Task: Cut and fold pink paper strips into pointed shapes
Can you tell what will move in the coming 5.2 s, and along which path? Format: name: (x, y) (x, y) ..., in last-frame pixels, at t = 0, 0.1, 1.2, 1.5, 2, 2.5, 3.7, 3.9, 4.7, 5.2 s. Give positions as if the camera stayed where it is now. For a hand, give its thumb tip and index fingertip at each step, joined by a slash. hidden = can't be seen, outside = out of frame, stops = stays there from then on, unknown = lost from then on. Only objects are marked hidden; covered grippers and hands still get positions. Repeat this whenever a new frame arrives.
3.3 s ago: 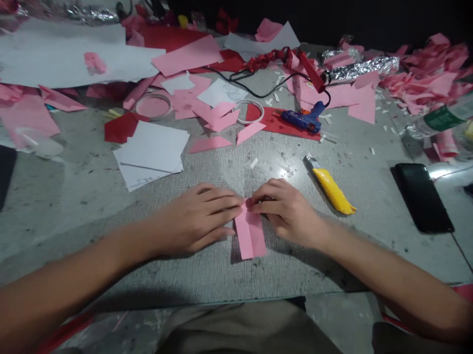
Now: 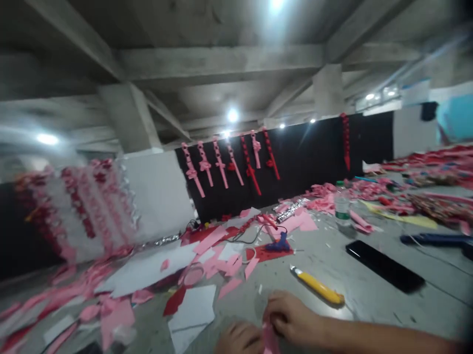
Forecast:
folded pink paper strip: (270, 337) (269, 342) outside outside outside outside (278, 348) (276, 350) stops
black smartphone: (384, 266) (384, 266) (374, 258) (379, 259) (343, 259) (344, 259) (349, 265) stops
right hand: (279, 328)/(266, 332) (275, 330)/(266, 333) (378, 268)/(372, 250) (381, 268)/(386, 245) (356, 273)/(343, 241) (355, 273)/(345, 243) (275, 318)/(268, 322) (273, 320)/(272, 318) (282, 334)/(271, 339) (285, 339)/(270, 344)

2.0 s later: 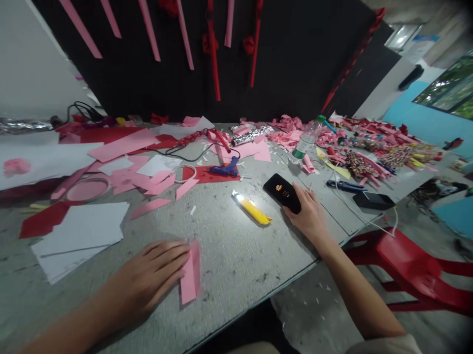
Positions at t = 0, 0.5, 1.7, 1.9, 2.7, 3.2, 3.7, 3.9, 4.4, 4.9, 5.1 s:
folded pink paper strip: (190, 272) (191, 272) (198, 263) (195, 265) (196, 266) (196, 267) (192, 268) (195, 265) stops
left hand: (178, 270)/(195, 258) (179, 271)/(195, 259) (185, 274)/(190, 252) (186, 275)/(190, 254) (187, 278)/(190, 254) (187, 279)/(190, 254) (186, 279)/(191, 255) (187, 277)/(191, 254) (186, 279)/(191, 255) (187, 282)/(193, 254) (188, 284)/(193, 254)
right hand: (288, 205)/(293, 181) (287, 206)/(293, 182) (202, 239)/(192, 242) (198, 242)/(198, 239) (205, 252)/(192, 257) (207, 255)/(189, 263) (206, 252)/(185, 259) (201, 244)/(187, 247) (204, 256)/(189, 260) stops

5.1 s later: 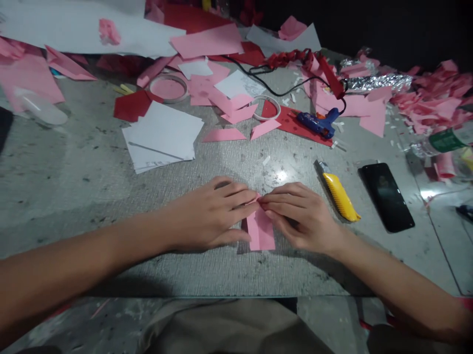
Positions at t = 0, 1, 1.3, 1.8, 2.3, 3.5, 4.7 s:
folded pink paper strip: (260, 224) (254, 225) (253, 216) hidden hidden (262, 186) (257, 206)
left hand: (248, 238)/(256, 208) (237, 222)/(258, 206) (239, 214)/(252, 197) unknown
right hand: (272, 215)/(258, 214) (259, 206)/(264, 211) (264, 211)/(261, 214) unknown

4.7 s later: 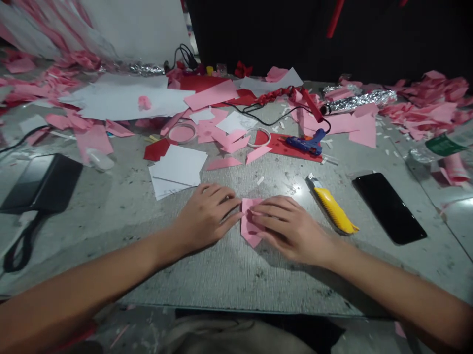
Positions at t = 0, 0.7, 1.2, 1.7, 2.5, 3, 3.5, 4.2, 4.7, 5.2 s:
left hand: (242, 213)/(241, 205) (238, 217)/(246, 208) (240, 226)/(245, 211) (238, 228)/(245, 216) (224, 251)/(245, 233) (229, 226)/(244, 226) (230, 223)/(247, 218) (245, 241)/(249, 218) (243, 236)/(249, 217) (244, 240)/(249, 218)
right hand: (260, 235)/(249, 226) (259, 237)/(252, 232) (259, 231)/(252, 227) (261, 232)/(253, 229) (264, 228)/(253, 229) (266, 235)/(253, 231) (266, 222)/(257, 214) (263, 228)/(254, 221) (264, 232)/(256, 230) (265, 231)/(255, 230)

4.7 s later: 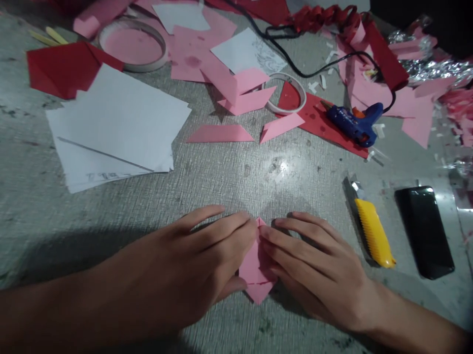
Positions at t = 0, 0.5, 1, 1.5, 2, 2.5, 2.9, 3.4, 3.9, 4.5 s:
folded pink paper strip: (257, 261) (258, 261) (259, 263) (259, 264) (260, 265) (260, 243) (262, 238) (277, 255) (271, 245) (259, 257)
left hand: (249, 277)/(259, 240) (248, 277)/(258, 239) (243, 266)/(258, 237) (241, 267)/(257, 238) (237, 259)/(254, 236) (232, 241)/(233, 234) (227, 237)/(235, 238) (234, 255)/(243, 251) (235, 253)/(239, 247) (259, 275)/(255, 259)
right hand: (280, 264)/(267, 260) (282, 265)/(267, 260) (282, 270)/(268, 262) (280, 263)/(268, 259) (294, 268)/(283, 263) (276, 268)/(277, 243) (289, 251)/(273, 239) (312, 254)/(290, 247) (302, 262)/(298, 263) (290, 272)/(276, 270)

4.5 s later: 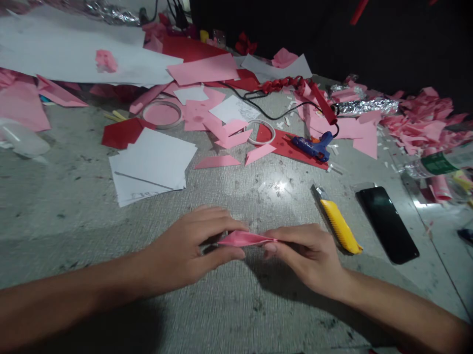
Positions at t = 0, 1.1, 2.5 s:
folded pink paper strip: (245, 239) (254, 250) (252, 236)
left hand: (245, 249)/(243, 242) (240, 251)/(229, 260) (228, 242)/(227, 255)
right hand: (266, 247)/(258, 248) (269, 253)/(265, 266) (273, 239)/(270, 253)

